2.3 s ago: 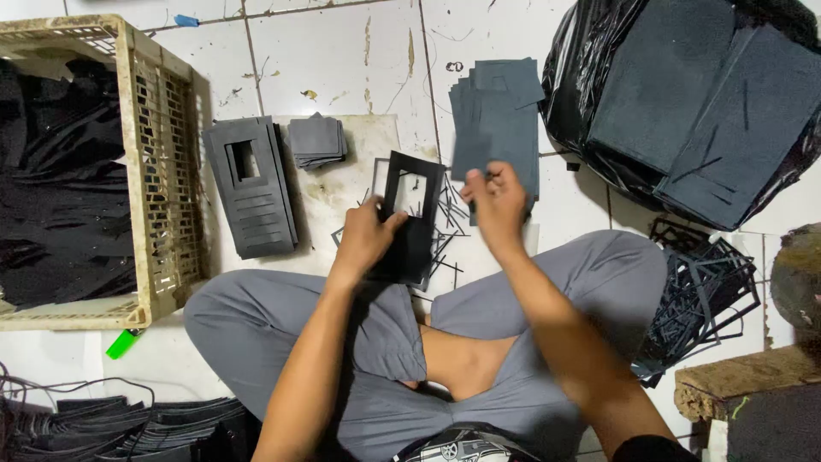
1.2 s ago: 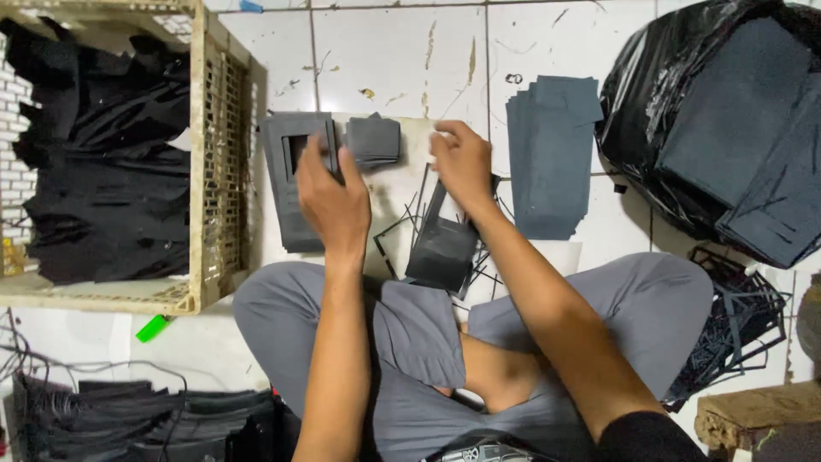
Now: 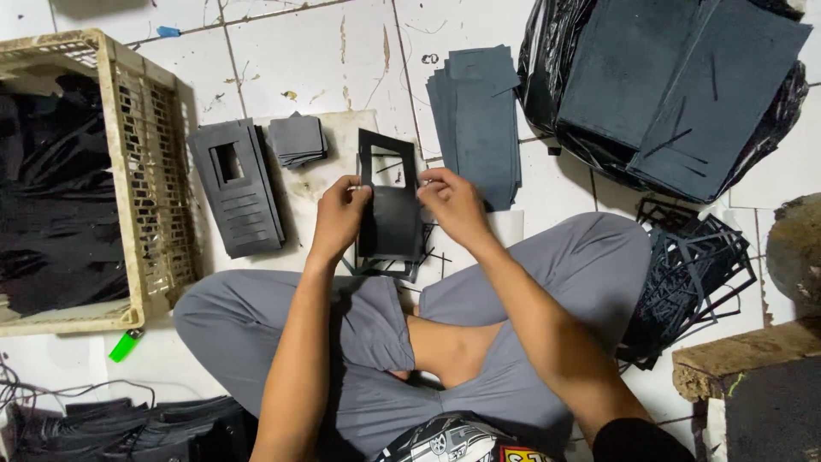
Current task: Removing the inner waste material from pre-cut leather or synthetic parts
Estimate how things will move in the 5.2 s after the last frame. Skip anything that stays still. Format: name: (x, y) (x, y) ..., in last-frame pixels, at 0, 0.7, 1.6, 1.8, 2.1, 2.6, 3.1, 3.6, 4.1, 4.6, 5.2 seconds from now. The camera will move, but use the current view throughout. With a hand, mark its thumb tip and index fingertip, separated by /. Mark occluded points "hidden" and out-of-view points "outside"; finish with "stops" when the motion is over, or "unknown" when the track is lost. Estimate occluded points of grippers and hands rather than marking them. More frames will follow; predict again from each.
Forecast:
black leather panel with window cutout: (389, 196) (375, 183) (341, 195) (341, 195) (341, 195) (386, 208) (390, 226) (391, 212) (399, 203) (402, 207) (422, 205)
small square leather cutout: (488, 72) (479, 89) (329, 165) (312, 149) stops
left hand: (366, 190)/(369, 187) (361, 174)/(362, 168) (277, 164)/(300, 179) (245, 152)/(241, 155) (284, 174)/(293, 177) (367, 218)/(360, 203) (362, 214)/(370, 215) (353, 197)/(361, 189) (399, 206)/(395, 204) (385, 200)/(396, 199) (416, 211)/(416, 217)
right hand: (418, 195)/(420, 179) (475, 101)/(493, 86) (326, 171)/(321, 151) (315, 160)/(295, 137) (385, 169)/(368, 159) (417, 223)/(422, 207) (439, 208)/(432, 201) (419, 230)/(415, 223) (427, 238)/(424, 206) (431, 230)/(424, 216) (415, 240)/(422, 237)

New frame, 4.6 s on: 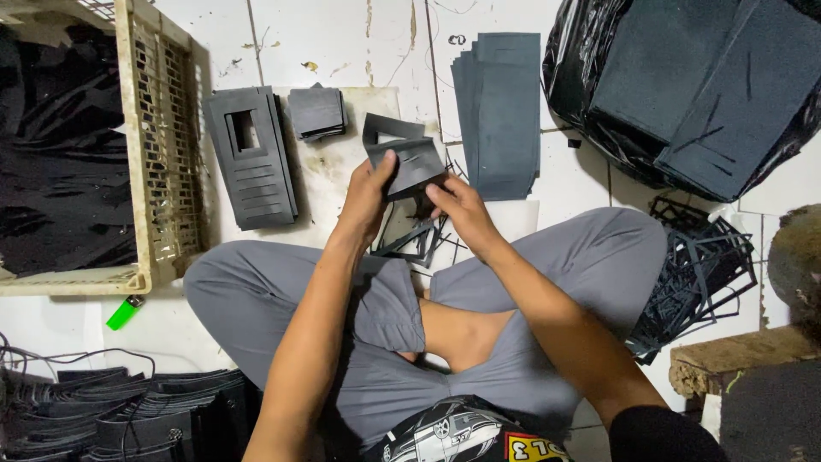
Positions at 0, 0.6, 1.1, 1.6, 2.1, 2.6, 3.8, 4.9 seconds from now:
black leather panel with window cutout: (407, 160) (427, 160) (427, 164) (420, 159) (420, 159) (440, 181) (430, 208) (442, 220)
left hand: (390, 153)/(400, 156) (419, 169)/(418, 176) (415, 178)/(415, 189) (404, 172)/(405, 183) (414, 173)/(414, 186) (434, 198)/(422, 211) (433, 178)/(424, 176) (438, 183)/(442, 200)
right hand: (432, 191)/(426, 177) (416, 197)/(422, 197) (408, 206)/(422, 223) (419, 197)/(416, 211) (408, 228)/(408, 224) (479, 163)/(468, 159) (445, 175)/(441, 183) (435, 180)/(441, 149)

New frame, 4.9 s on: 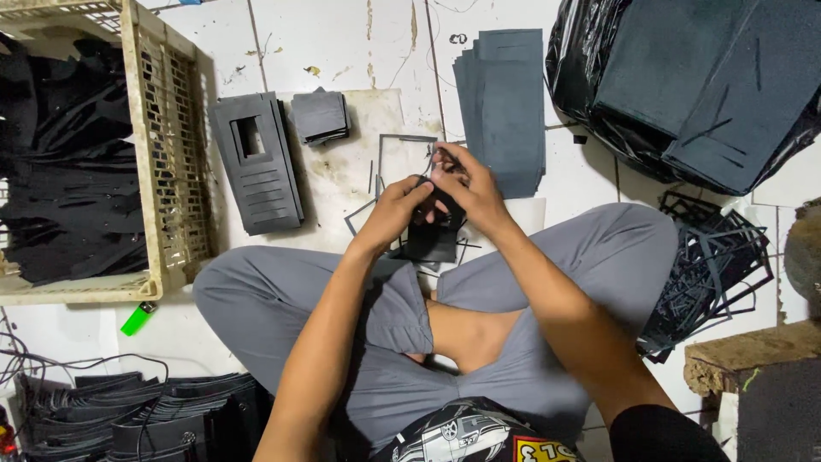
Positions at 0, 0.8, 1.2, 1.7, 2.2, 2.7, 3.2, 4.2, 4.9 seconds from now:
black leather panel with window cutout: (435, 218) (426, 222) (378, 165) (410, 187) (414, 177) (415, 157) (411, 176) (415, 196) (420, 181)
left hand: (431, 182)/(436, 198) (433, 194)/(434, 212) (352, 151)/(365, 157) (371, 141)/(391, 140) (398, 165)/(407, 179) (416, 171)/(418, 178) (406, 165)/(413, 174) (400, 169)/(398, 157) (419, 183)/(407, 168)
right hand: (427, 178)/(432, 147) (450, 156)/(441, 158) (443, 173)/(418, 163) (419, 186)/(416, 184) (420, 170)/(422, 156) (415, 184)/(420, 159) (421, 173)/(418, 172) (424, 178)/(424, 181) (422, 188)/(432, 195)

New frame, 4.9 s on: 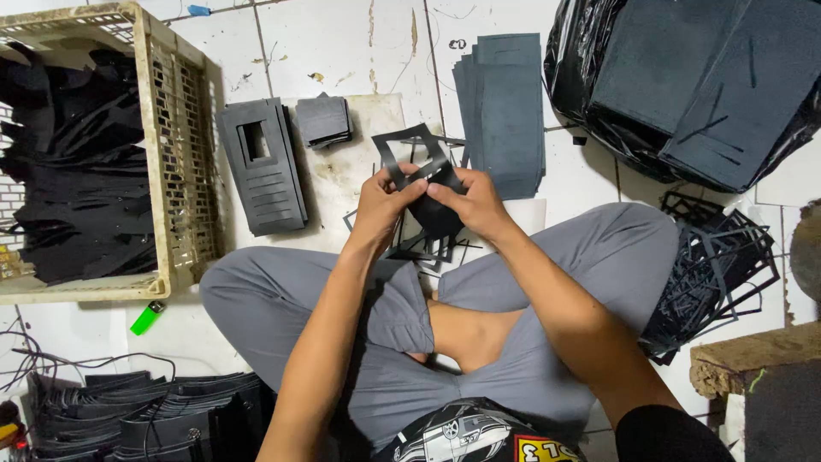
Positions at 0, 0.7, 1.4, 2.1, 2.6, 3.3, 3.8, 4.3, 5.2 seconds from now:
black leather panel with window cutout: (425, 184) (422, 194) (423, 180) (421, 198) (423, 189) (423, 197) (440, 203) (440, 199) (439, 206)
left hand: (424, 185)/(412, 170) (412, 177)/(398, 175) (423, 179)/(407, 170) (416, 182)/(398, 178) (423, 180)/(404, 174) (415, 180)/(399, 180) (425, 188)/(423, 192) (429, 180)/(431, 189) (422, 178)/(427, 185)

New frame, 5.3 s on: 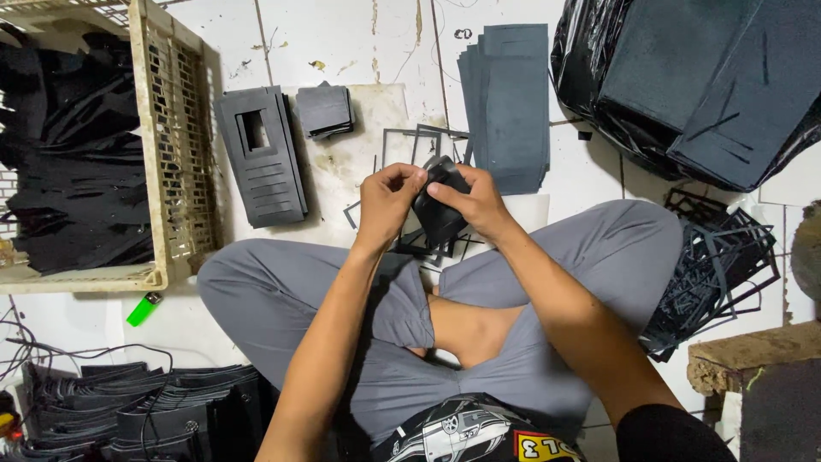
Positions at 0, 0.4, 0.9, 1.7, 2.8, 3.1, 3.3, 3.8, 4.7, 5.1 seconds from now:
black leather panel with window cutout: (440, 203) (433, 201) (434, 206) (446, 176) (444, 194) (441, 192) stops
left hand: (424, 174)/(427, 179) (410, 167)/(418, 180) (419, 166)/(428, 180) (397, 170)/(394, 207) (435, 182)/(432, 182) (431, 181)/(434, 189) (427, 177)/(433, 185) (437, 177)/(436, 182) (428, 174)/(432, 186) (428, 170)/(431, 181)
right hand: (425, 189)/(432, 190) (433, 180)/(433, 181) (431, 184)/(433, 193) (463, 156)/(458, 157) (444, 182)/(447, 180) (438, 185)/(441, 185) (438, 186)/(438, 188) (440, 183)/(440, 186) (439, 191)/(439, 191) (441, 184)/(438, 190)

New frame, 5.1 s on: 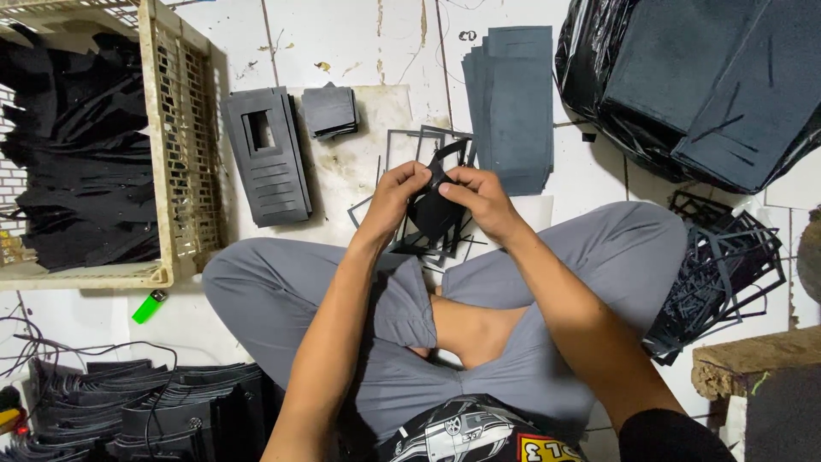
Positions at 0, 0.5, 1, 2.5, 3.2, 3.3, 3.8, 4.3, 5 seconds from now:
black leather panel with window cutout: (437, 196) (440, 186) (448, 173) (436, 181) stops
left hand: (429, 173)/(432, 183) (436, 171)/(431, 173) (391, 171)/(401, 194) (424, 172)/(432, 183) (438, 183)/(432, 183) (431, 179)/(430, 182) (427, 177)/(429, 188) (419, 169)/(424, 182) (433, 179)/(435, 188)
right hand: (442, 186)/(439, 193) (444, 182)/(444, 184) (456, 168)/(454, 156) (433, 195)/(436, 196) (435, 183)/(440, 166) (434, 184)/(441, 170) (432, 189)/(436, 186) (437, 180)/(436, 175) (439, 185)/(437, 184)

